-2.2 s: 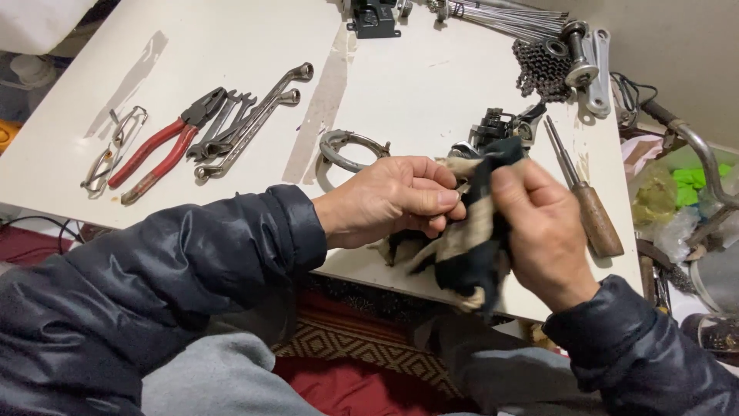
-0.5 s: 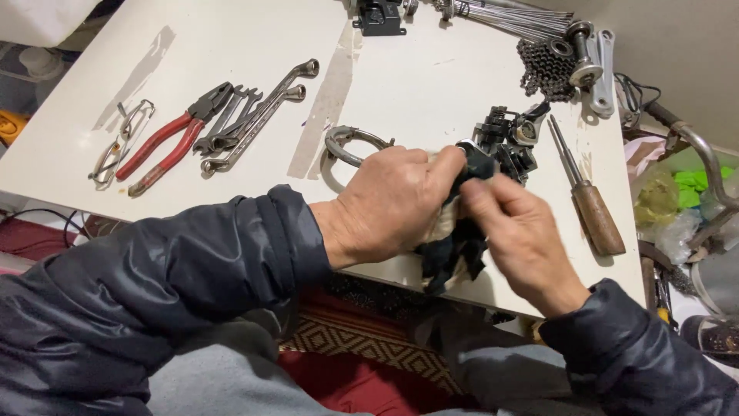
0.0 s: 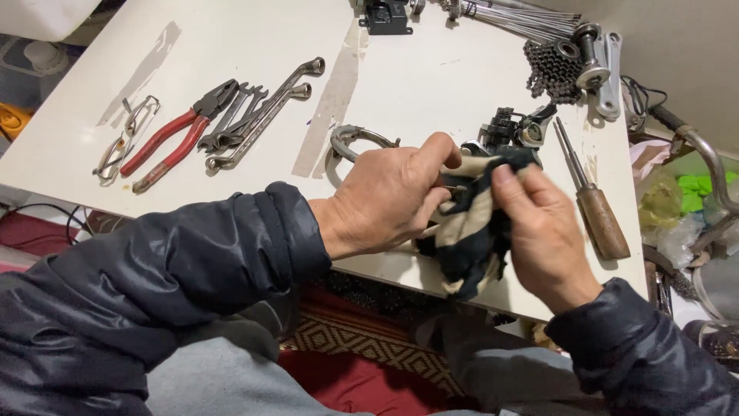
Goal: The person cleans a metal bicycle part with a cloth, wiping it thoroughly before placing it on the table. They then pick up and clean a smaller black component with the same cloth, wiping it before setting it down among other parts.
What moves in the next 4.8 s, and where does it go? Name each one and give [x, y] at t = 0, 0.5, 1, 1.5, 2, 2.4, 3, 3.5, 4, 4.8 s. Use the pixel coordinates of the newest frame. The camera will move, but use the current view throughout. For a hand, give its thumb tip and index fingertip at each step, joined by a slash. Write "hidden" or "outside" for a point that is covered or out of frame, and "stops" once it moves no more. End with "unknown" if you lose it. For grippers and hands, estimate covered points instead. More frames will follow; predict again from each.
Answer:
black and beige striped cloth: [472, 220] [471, 231] [475, 229] [480, 224] [476, 203] [481, 211] [478, 221] [480, 217] [482, 218] [484, 230]
left hand: [438, 192]/[447, 163] [463, 204]/[453, 188] [460, 201]/[442, 199] [466, 193]/[483, 172] [464, 191]/[464, 204] [470, 198]/[469, 208] [468, 204]/[468, 212] [467, 196]/[466, 209] [467, 192]/[462, 204] [464, 204]/[460, 204]
right hand: [497, 173]/[470, 166] [480, 187]/[471, 189] [492, 184]/[482, 177] [505, 175]/[501, 172] [484, 184]/[465, 153] [490, 182]/[474, 156] [477, 193]/[468, 169] [491, 185]/[477, 162] [496, 188]/[470, 166] [484, 187]/[487, 202]

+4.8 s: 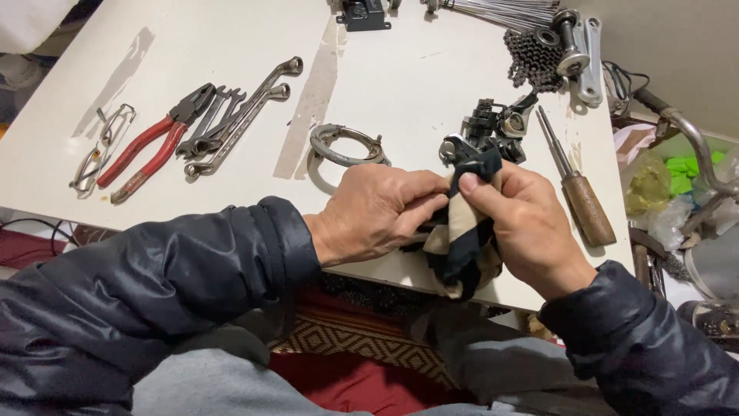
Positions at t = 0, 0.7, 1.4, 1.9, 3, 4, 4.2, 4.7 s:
black and beige striped cloth: [465, 223] [466, 211] [452, 223] [453, 220] [444, 225] [446, 222] [453, 222] [444, 219]
left hand: [443, 198]/[439, 198] [427, 178]/[433, 190] [436, 196]/[441, 210] [429, 181]/[435, 192] [422, 180]/[434, 187] [429, 194]/[436, 207] [441, 195]/[442, 209] [434, 189]/[432, 204]
right hand: [463, 179]/[467, 194] [505, 155]/[500, 166] [458, 189]/[445, 176] [468, 176]/[454, 152] [455, 180]/[459, 191] [452, 185]/[439, 172] [467, 169]/[453, 167] [446, 186]/[431, 168]

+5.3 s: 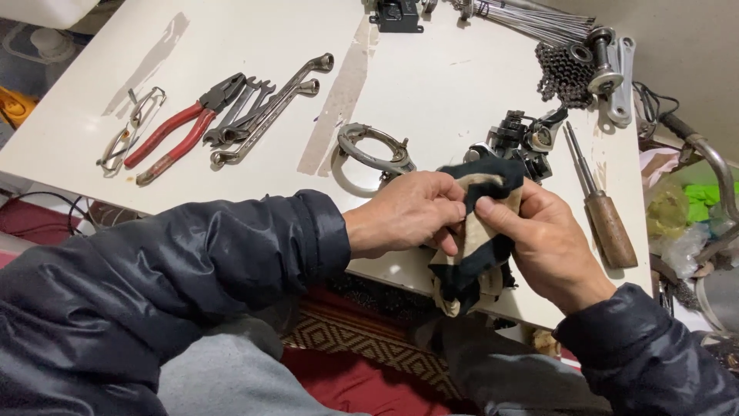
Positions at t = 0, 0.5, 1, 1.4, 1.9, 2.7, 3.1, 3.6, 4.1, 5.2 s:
black and beige striped cloth: [476, 237] [474, 239] [475, 257] [480, 257] [491, 243] [495, 230] [479, 247] [495, 230] [466, 245] [475, 248]
left hand: [462, 211]/[465, 217] [458, 213]/[461, 207] [469, 195]/[472, 190] [466, 199]/[468, 192] [445, 182]/[452, 179] [447, 192]/[453, 202] [449, 193]/[450, 207] [446, 200]/[453, 210] [437, 204]/[441, 213] [462, 212]/[469, 219]
right hand: [479, 204]/[467, 183] [477, 192]/[475, 197] [480, 215]/[481, 232] [476, 209]/[472, 226] [509, 194]/[499, 184] [528, 181]/[551, 209] [488, 206]/[479, 199] [528, 176]/[508, 178] [472, 227]/[460, 208] [484, 224]/[472, 190]

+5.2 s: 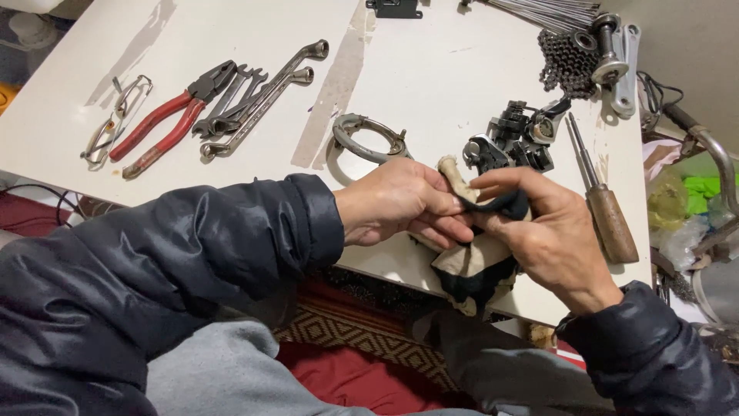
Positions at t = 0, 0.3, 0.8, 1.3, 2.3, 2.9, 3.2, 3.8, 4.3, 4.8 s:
black and beige striped cloth: [476, 245] [471, 248] [470, 251] [468, 254] [477, 249] [481, 247] [486, 234] [477, 241] [489, 237] [477, 243]
small metal key: hidden hidden hidden hidden [462, 203] [461, 184] [460, 175] [467, 177] [476, 196] [457, 190]
left hand: [462, 207]/[469, 215] [455, 215]/[453, 223] [446, 212]/[457, 219] [458, 212]/[461, 218] [456, 197]/[463, 202] [463, 201]/[461, 206] [443, 174]/[445, 189] [464, 193]/[460, 195] [465, 209]/[466, 207] [465, 208]/[472, 187]
right hand: [485, 220]/[473, 184] [478, 226]/[474, 213] [472, 224]/[464, 213] [471, 225]/[472, 212] [492, 208]/[488, 198] [482, 211]/[489, 200] [510, 188]/[508, 167] [477, 203]/[477, 194] [498, 185]/[498, 171] [478, 208]/[468, 183]

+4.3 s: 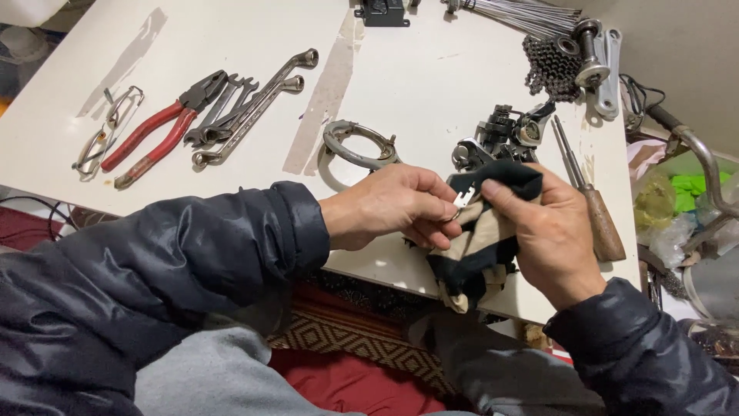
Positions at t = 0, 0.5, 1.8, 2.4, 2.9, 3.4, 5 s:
black and beige striped cloth: [478, 237] [466, 243] [461, 241] [455, 259] [453, 265] [458, 252] [455, 244]
small metal key: [464, 198] [445, 192] [437, 179] [447, 194] hidden hidden [465, 218]
left hand: [454, 210]/[455, 208] [453, 209]/[461, 189] [436, 193]/[441, 179] [446, 202]/[454, 198] [449, 212]/[458, 212] [450, 201]/[458, 194] [452, 212]/[452, 211]
right hand: [486, 186]/[485, 173] [466, 209]/[457, 184] [511, 187]/[461, 199] [450, 216]/[445, 209] [461, 220]/[461, 218] [467, 209]/[463, 199] unknown

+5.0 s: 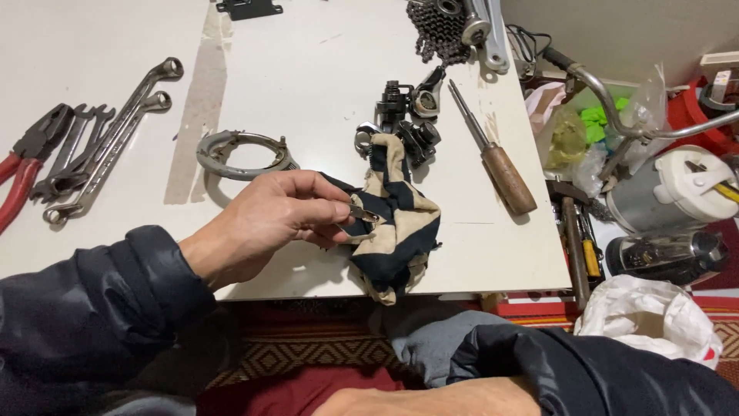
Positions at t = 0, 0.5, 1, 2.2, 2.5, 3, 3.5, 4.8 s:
small metal key: [361, 214] [362, 221] [362, 218] [357, 189] [355, 189] [342, 201] [333, 198] [331, 198]
gray metal bicycle ring lock: [244, 155] [244, 155] [244, 155] [253, 160] [263, 159] [268, 170] [292, 179] [303, 185]
left hand: [346, 211]/[347, 210] [347, 218]/[348, 217] [344, 214]/[347, 214] [299, 202]/[282, 171] [284, 189]/[265, 179] [291, 190]/[264, 196] [311, 208]/[302, 175] [327, 215]/[307, 197]

